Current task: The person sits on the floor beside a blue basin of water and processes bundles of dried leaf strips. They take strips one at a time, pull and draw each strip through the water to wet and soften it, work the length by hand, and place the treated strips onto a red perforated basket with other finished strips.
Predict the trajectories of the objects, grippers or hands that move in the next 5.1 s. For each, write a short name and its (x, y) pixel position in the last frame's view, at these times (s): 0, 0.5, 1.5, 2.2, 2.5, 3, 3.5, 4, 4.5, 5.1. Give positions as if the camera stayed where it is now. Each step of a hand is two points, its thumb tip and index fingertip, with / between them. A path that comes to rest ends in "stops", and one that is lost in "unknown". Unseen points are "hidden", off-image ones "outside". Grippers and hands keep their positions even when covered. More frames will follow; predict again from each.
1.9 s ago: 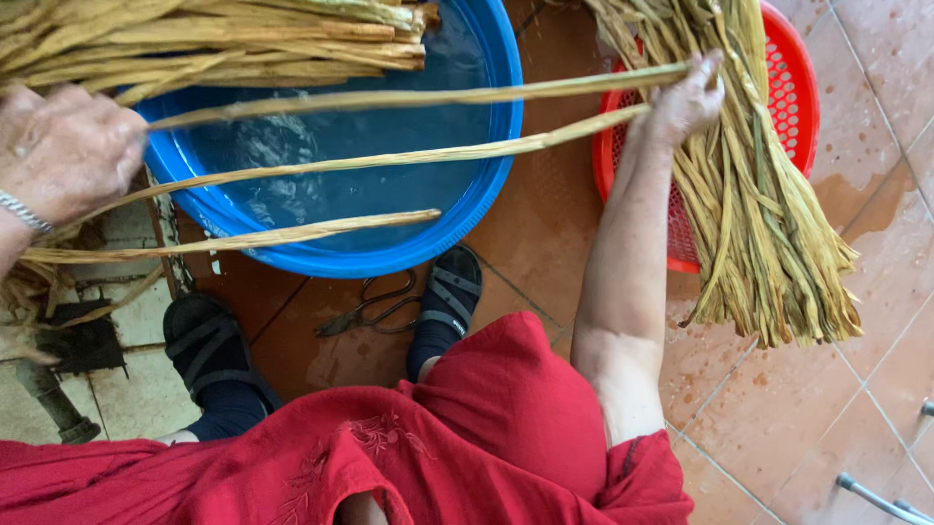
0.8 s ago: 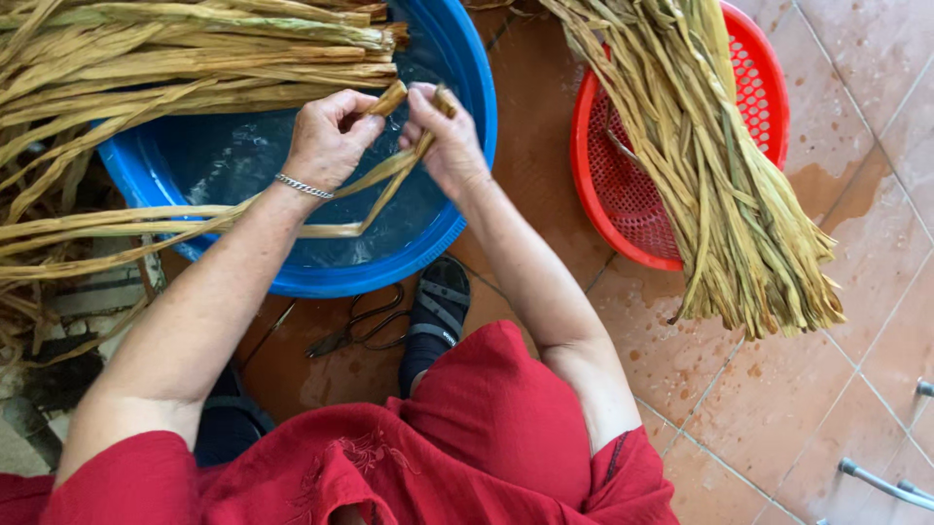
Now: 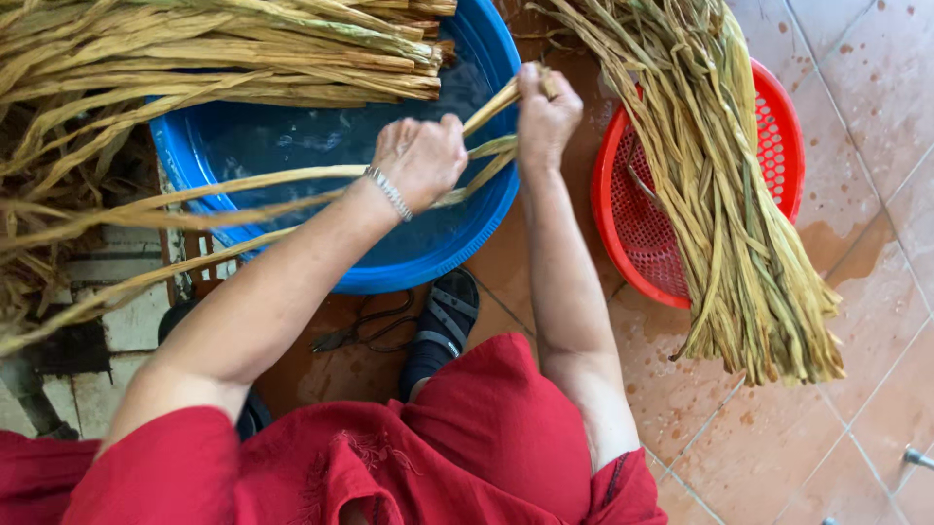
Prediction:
small bunch of long leaf strips: (285, 197) (375, 174) (223, 191) (257, 209) (239, 210) (261, 220) (340, 198) (256, 221) (277, 225) (256, 222)
left hand: (459, 143)/(445, 141) (362, 203)/(347, 205) (305, 194)/(307, 182) outside (408, 115)/(403, 109) (407, 173)/(399, 177) (319, 179)/(306, 185) (302, 97)/(297, 97) (335, 108)/(324, 94) (425, 130)/(417, 134)
right hand: (522, 66)/(516, 84) (603, 62)/(602, 73) (423, 132)/(426, 129) (422, 127)/(429, 122) (446, 110)/(428, 115) (427, 144)/(424, 155) (563, 73)/(556, 86) (413, 162)/(398, 144) (452, 107)/(448, 110) (431, 123)/(420, 126)

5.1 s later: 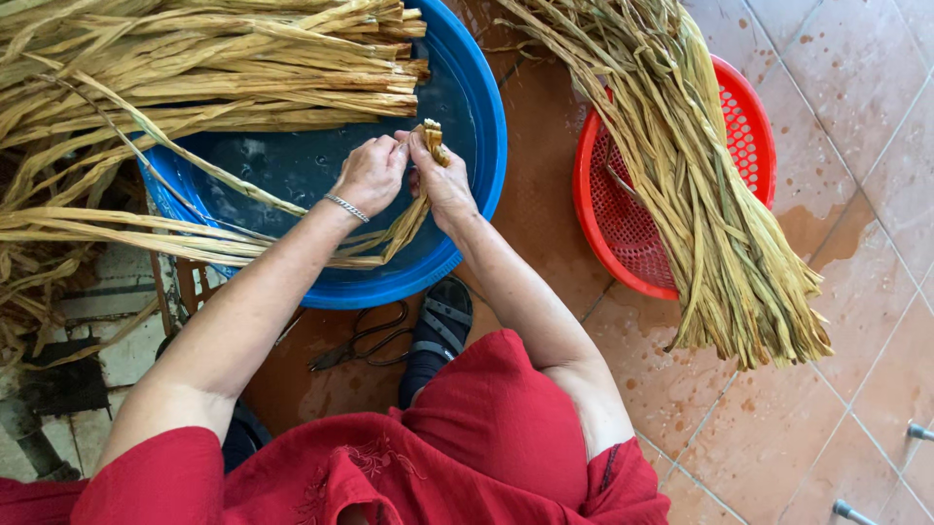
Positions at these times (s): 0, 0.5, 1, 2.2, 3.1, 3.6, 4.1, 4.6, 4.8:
small bunch of long leaf strips: (248, 248) (267, 233) (369, 191) (287, 247) (258, 238) (270, 228) (312, 190) (353, 180) (257, 192)
left hand: (407, 146)/(400, 151) (430, 173)/(420, 175) (364, 225)/(355, 222) (328, 213)/(318, 187) (404, 162)/(400, 166) (421, 155)/(414, 155) (390, 179)/(379, 179) (310, 195)/(311, 160) (321, 212)/(323, 180)
right hand: (413, 139)/(402, 142) (485, 108)/(482, 115) (611, 107)/(604, 106) (383, 160)/(393, 165) (412, 143)/(404, 144) (465, 111)/(455, 119) (572, 97)/(553, 105) (602, 98)/(592, 97) (467, 115)/(475, 107)

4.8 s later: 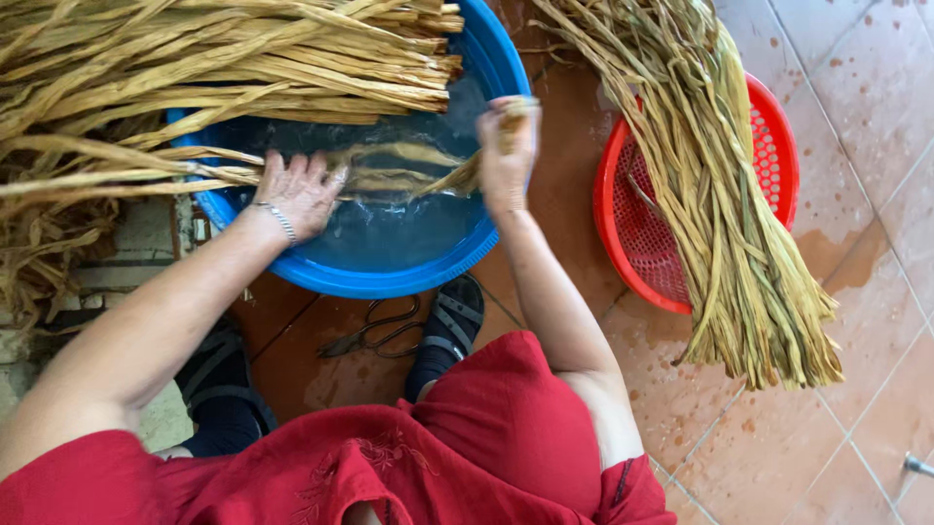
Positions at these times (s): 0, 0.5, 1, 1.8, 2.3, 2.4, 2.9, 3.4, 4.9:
small bunch of long leaf strips: (277, 175) (245, 179) (283, 205) (279, 223) (280, 203) (293, 199) (362, 172) (266, 185) (281, 212)
left hand: (338, 200)/(342, 167) (325, 193)/(325, 178) (315, 26)/(315, 21) (422, 148)/(417, 151) (439, 166)/(431, 170) (439, 173)/(429, 176) (346, 207)/(335, 208) (342, 216)/(353, 170) (418, 155)/(412, 149)
right hand: (493, 114)/(501, 106) (424, 135)/(428, 129) (440, 131)/(439, 126) (423, 137)/(419, 131) (480, 119)/(471, 124) (513, 109)/(500, 114) (639, 115)/(622, 119) (451, 128)/(456, 116) (436, 137)/(441, 134)

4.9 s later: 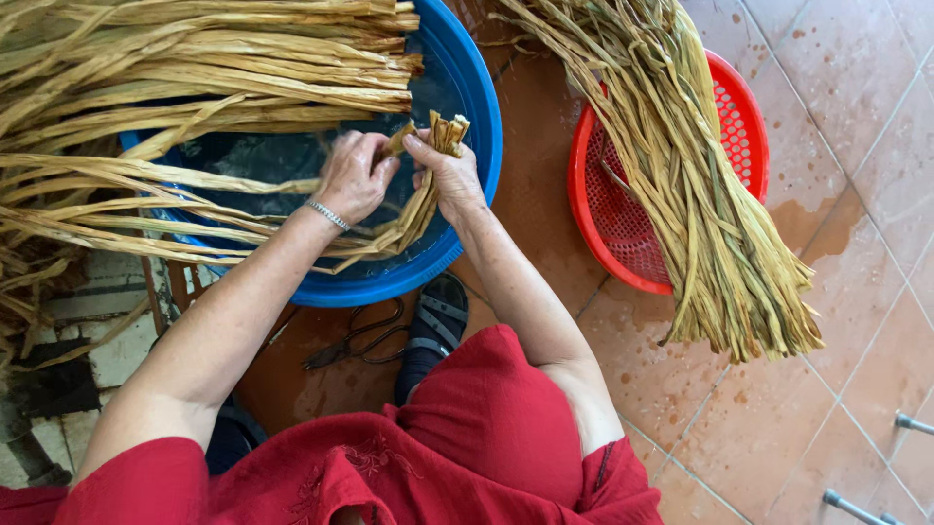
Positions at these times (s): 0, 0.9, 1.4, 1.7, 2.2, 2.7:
small bunch of long leaf strips: (255, 226) (307, 205) (360, 169) (385, 173) (440, 190) (400, 176)
left hand: (390, 158)/(384, 152) (452, 196)/(443, 189) (318, 229)/(308, 231) (271, 212)/(263, 212) (383, 239)/(401, 135) (261, 215)/(262, 214)
right hand: (408, 137)/(413, 134) (549, 93)/(535, 104) (650, 97)/(636, 106) (702, 111)/(685, 120) (737, 85)/(719, 86) (766, 104)/(716, 122)

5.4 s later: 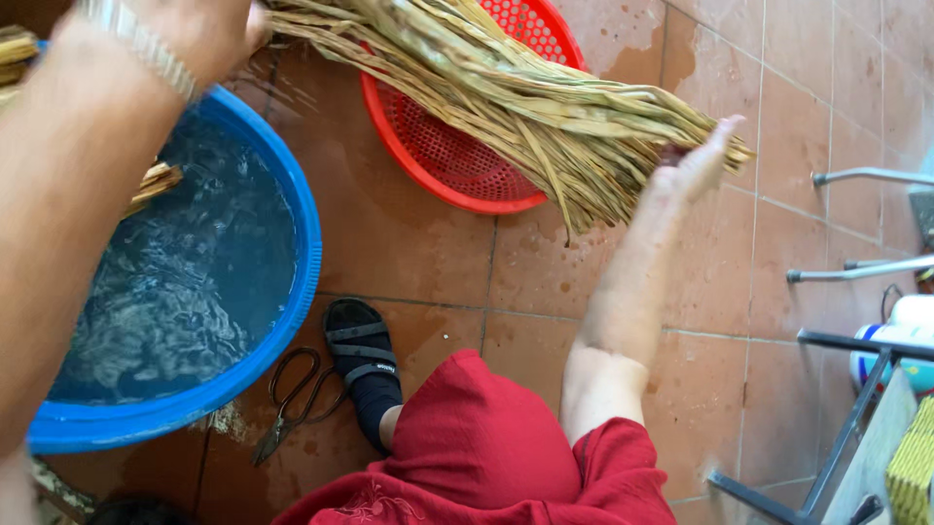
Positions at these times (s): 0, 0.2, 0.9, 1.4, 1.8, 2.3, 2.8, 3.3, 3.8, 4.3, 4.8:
small bunch of long leaf strips: (525, 80) (503, 85) (501, 72) (503, 37) (482, 48) stops
thin dried leaf strip: hidden hidden hidden hidden hidden hidden hidden hidden hidden (187, 272) (151, 310)
right hand: (747, 118)/(725, 120) (725, 125)/(704, 127) (504, 113)/(529, 39) (545, 88)/(562, 20) (505, 110)/(533, 16) (316, 299)/(282, 272) (148, 321)/(157, 302) (81, 257)/(80, 270) (132, 289)/(116, 273) (278, 201)/(280, 199) (244, 260)/(260, 249)

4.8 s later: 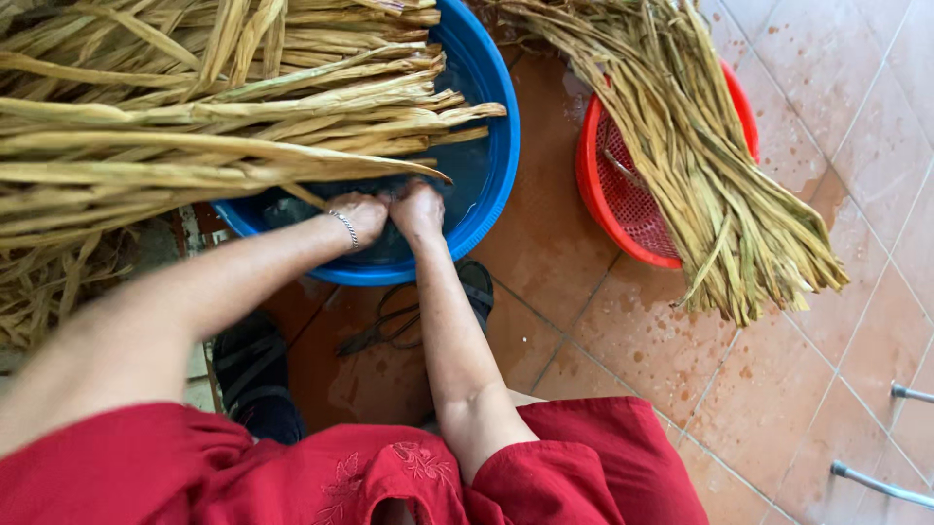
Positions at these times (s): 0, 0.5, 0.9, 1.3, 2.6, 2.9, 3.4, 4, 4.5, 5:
thin dried leaf strip: (299, 194) (324, 190) (359, 200) (317, 215) (346, 209) (321, 210) (329, 217) (384, 162) (331, 159) (370, 166)
long tan leaf strip: hidden hidden hidden hidden (327, 122) (330, 106) (328, 127) (382, 159) (353, 189) (336, 222)
left hand: (379, 213)/(380, 204) (425, 195)/(413, 198) (406, 209)/(394, 208) (266, 233)/(251, 233) (378, 110)/(380, 100) (371, 121)/(355, 134) (368, 137)/(359, 157) (374, 166)/(354, 164) (334, 202)/(318, 194) (287, 250)/(273, 243)
right hand: (384, 193)/(399, 191) (463, 147)/(448, 153) (599, 129)/(597, 123) (604, 144)/(595, 139) (397, 109)/(384, 101) (391, 101)/(359, 93) (421, 93)/(386, 97) (543, 78)/(530, 89) (604, 104)/(593, 103) (650, 130)/(640, 129)

